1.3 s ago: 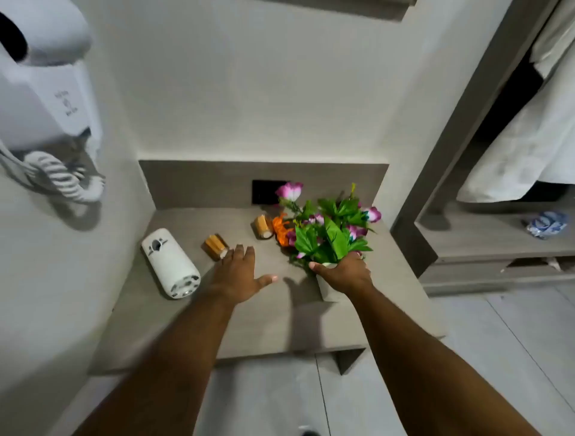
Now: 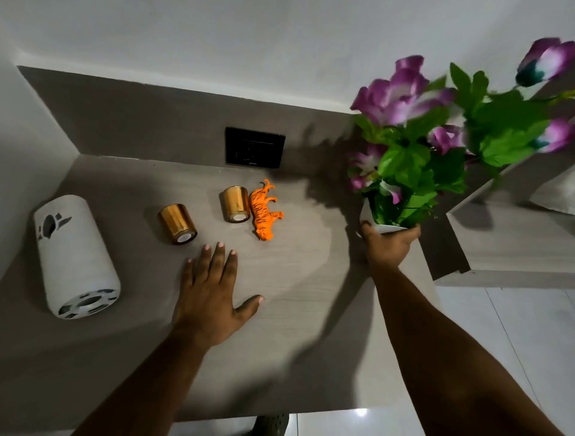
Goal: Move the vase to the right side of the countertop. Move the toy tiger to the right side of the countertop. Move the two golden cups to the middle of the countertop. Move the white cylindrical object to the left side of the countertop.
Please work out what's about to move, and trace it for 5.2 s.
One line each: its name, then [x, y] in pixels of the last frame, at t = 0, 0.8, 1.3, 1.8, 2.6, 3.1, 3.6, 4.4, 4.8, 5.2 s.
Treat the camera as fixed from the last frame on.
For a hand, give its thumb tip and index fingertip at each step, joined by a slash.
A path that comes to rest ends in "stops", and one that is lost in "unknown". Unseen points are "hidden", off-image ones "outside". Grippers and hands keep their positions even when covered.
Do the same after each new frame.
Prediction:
orange toy tiger: [263, 211] [263, 211] [268, 208] [326, 210] stops
golden candle cup: [178, 223] [178, 223] [178, 223] [178, 223] [175, 228] [220, 172] [225, 175] stops
golden candle cup: [235, 204] [235, 204] [235, 204] [235, 204] [235, 201] [270, 177] [274, 179] stops
white cylinder with lotus cutout: [76, 256] [76, 256] [76, 256] [76, 256] [76, 256] [76, 256] [76, 256] [109, 248] [77, 164] [80, 162]
left hand: [259, 295]/[231, 253] [259, 296]/[230, 254] [259, 294]/[230, 251] [259, 295]/[232, 250] [183, 214]/[163, 227] [236, 178]/[216, 165] [240, 190]/[209, 162] [123, 226]/[106, 236] [104, 159]/[43, 148] [106, 164]/[39, 148]
right hand: [363, 224]/[409, 220] [330, 220]/[360, 217] [272, 222]/[283, 216] [328, 217]/[322, 221] [218, 198]/[242, 203] [258, 185]/[276, 176] [257, 189]/[285, 176] [218, 265]/[247, 222] [218, 254]/[247, 217] [218, 248]/[248, 214]

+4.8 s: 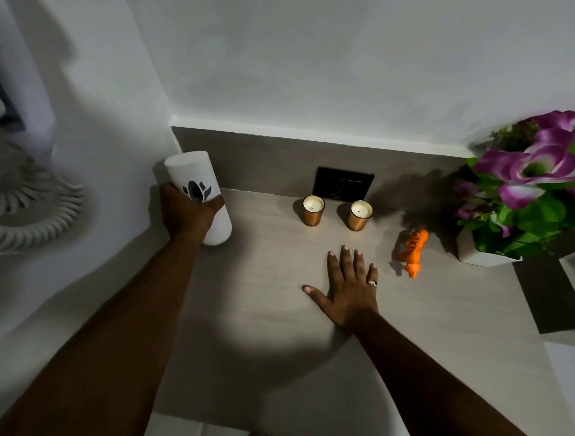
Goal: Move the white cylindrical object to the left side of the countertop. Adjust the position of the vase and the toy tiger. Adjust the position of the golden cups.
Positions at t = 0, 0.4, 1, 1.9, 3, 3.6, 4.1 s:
white vase with purple flowers: [509, 218] [509, 218] [509, 218] [520, 201] stops
orange toy tiger: [414, 252] [414, 252] [414, 252] [414, 252] [431, 226] [428, 235] [428, 235]
left hand: [224, 198]/[183, 189] [224, 201]/[179, 188] [336, 297]/[317, 260] [339, 294]/[316, 257] [339, 292]/[315, 258] [326, 217]/[308, 204] [320, 221]/[292, 202]
right hand: [307, 285]/[331, 250] [307, 278]/[332, 246] [420, 310]/[443, 301] [471, 235]/[513, 230] [424, 223]/[428, 237] [349, 215]/[375, 207] [344, 232]/[375, 219]

